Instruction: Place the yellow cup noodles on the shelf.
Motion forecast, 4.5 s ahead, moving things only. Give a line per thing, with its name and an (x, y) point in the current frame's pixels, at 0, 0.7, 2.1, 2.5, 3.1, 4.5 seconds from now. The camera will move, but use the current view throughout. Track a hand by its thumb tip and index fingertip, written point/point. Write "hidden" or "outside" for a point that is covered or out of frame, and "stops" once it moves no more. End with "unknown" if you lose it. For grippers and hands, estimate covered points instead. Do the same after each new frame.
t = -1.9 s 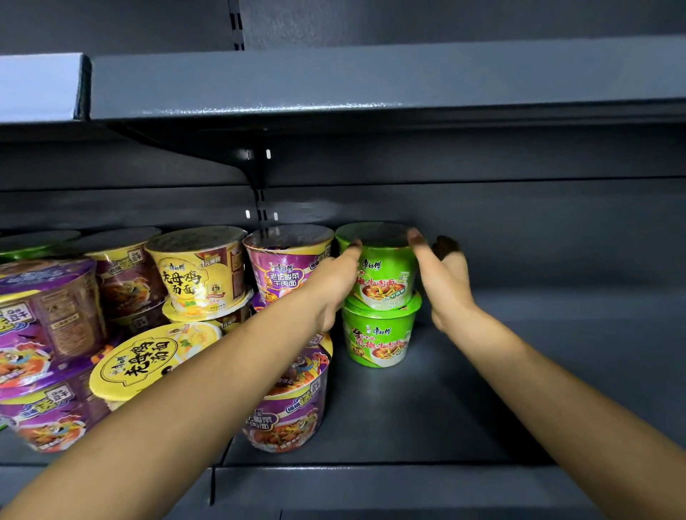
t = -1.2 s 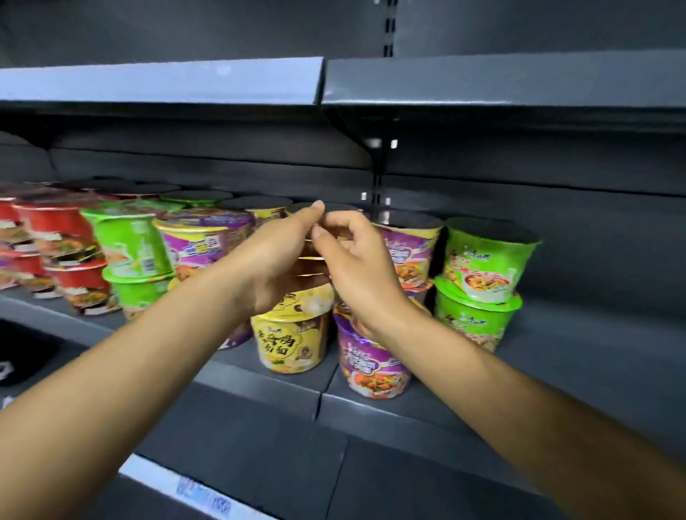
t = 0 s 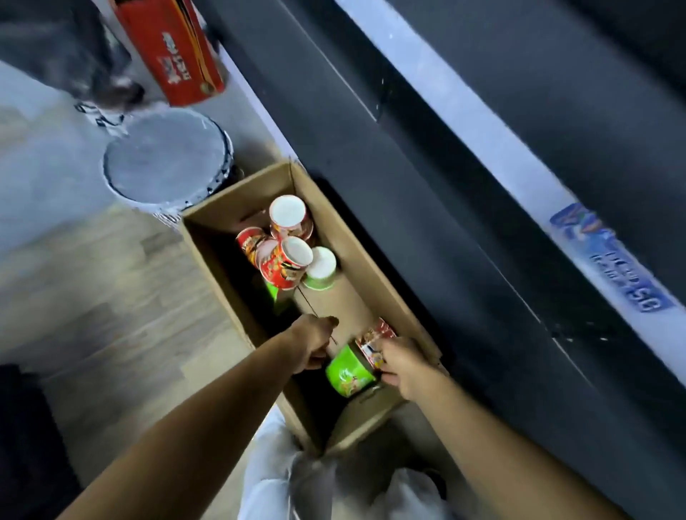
green cup noodles: (349, 371) (353, 366) (384, 306) hidden hidden hidden
left hand: (338, 319)/(338, 334) (363, 351)/(327, 363) (384, 280)/(364, 297) unknown
right hand: (369, 341)/(367, 344) (366, 354)/(362, 360) (430, 291)/(420, 307) outside/(654, 32) unknown

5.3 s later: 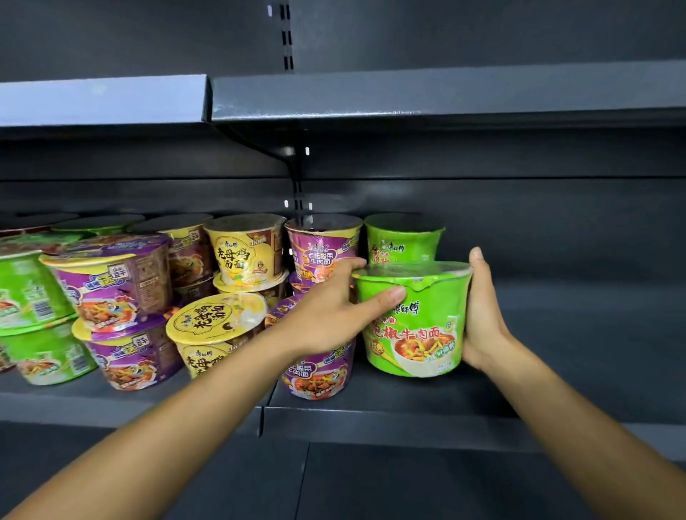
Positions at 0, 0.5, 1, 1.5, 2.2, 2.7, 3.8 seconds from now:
green cup noodles: (414, 318) (419, 347) (410, 349) (412, 349) (416, 350) (414, 352) (380, 369)
left hand: (405, 289)/(371, 254) (416, 332)/(391, 294) (403, 355)/(400, 306) (402, 342)/(403, 311) (403, 348)/(401, 314) (403, 346)/(396, 308) (111, 449)/(61, 480)
right hand: (468, 252)/(408, 270) (455, 287)/(415, 301) (442, 303)/(414, 304) (440, 302)/(411, 304) (441, 301)/(419, 297) (451, 285)/(437, 285) (74, 430)/(59, 443)

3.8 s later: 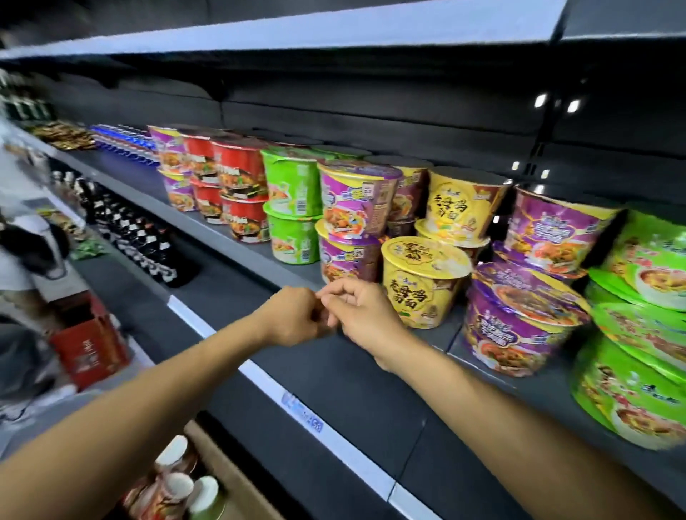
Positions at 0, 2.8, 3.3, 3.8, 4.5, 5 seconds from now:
green cup noodles: hidden hidden hidden hidden (294, 262) (407, 220)

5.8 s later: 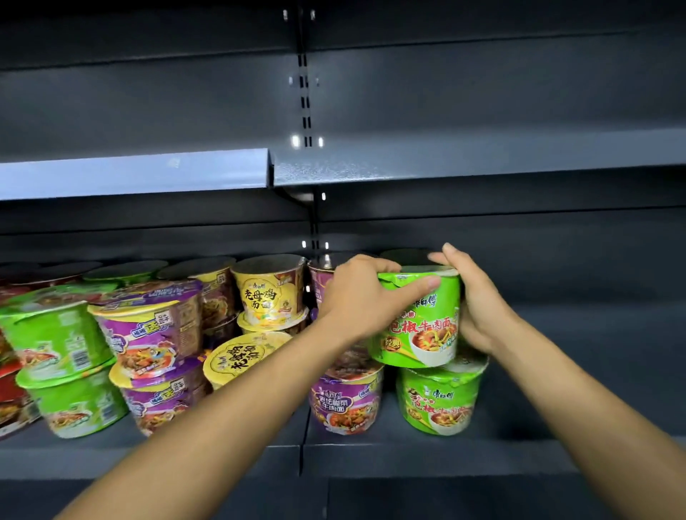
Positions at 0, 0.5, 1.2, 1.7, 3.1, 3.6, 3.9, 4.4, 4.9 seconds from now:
green cup noodles: (418, 316) (444, 324) (426, 321) (426, 321) (444, 293) stops
left hand: (435, 277)/(400, 263) (472, 314)/(437, 272) (430, 321)/(400, 268) (429, 327)/(401, 274) (265, 333)/(273, 339) outside unknown
right hand: (436, 245)/(419, 255) (473, 266)/(467, 267) (469, 261)/(432, 276) (468, 262)/(435, 275) (255, 359)/(257, 366) outside unknown

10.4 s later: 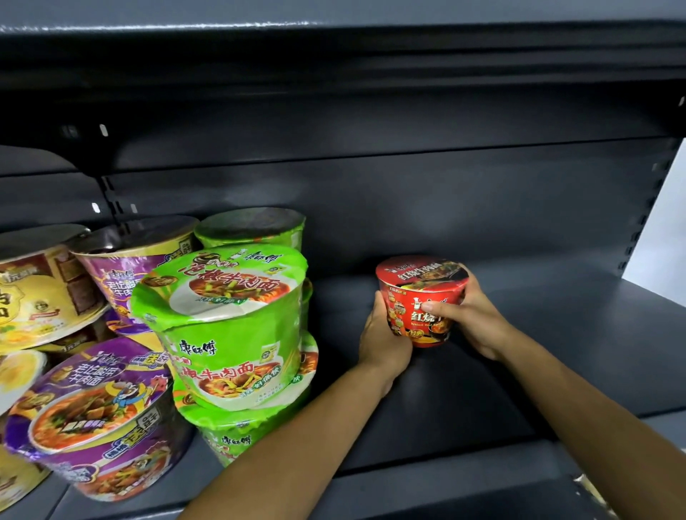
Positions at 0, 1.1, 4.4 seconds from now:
red cup noodles: (421, 299) (357, 303) hidden
left hand: (415, 319)/(401, 288) (342, 334)/(339, 315) unknown
right hand: (421, 314)/(436, 268) (361, 326)/(372, 276) outside

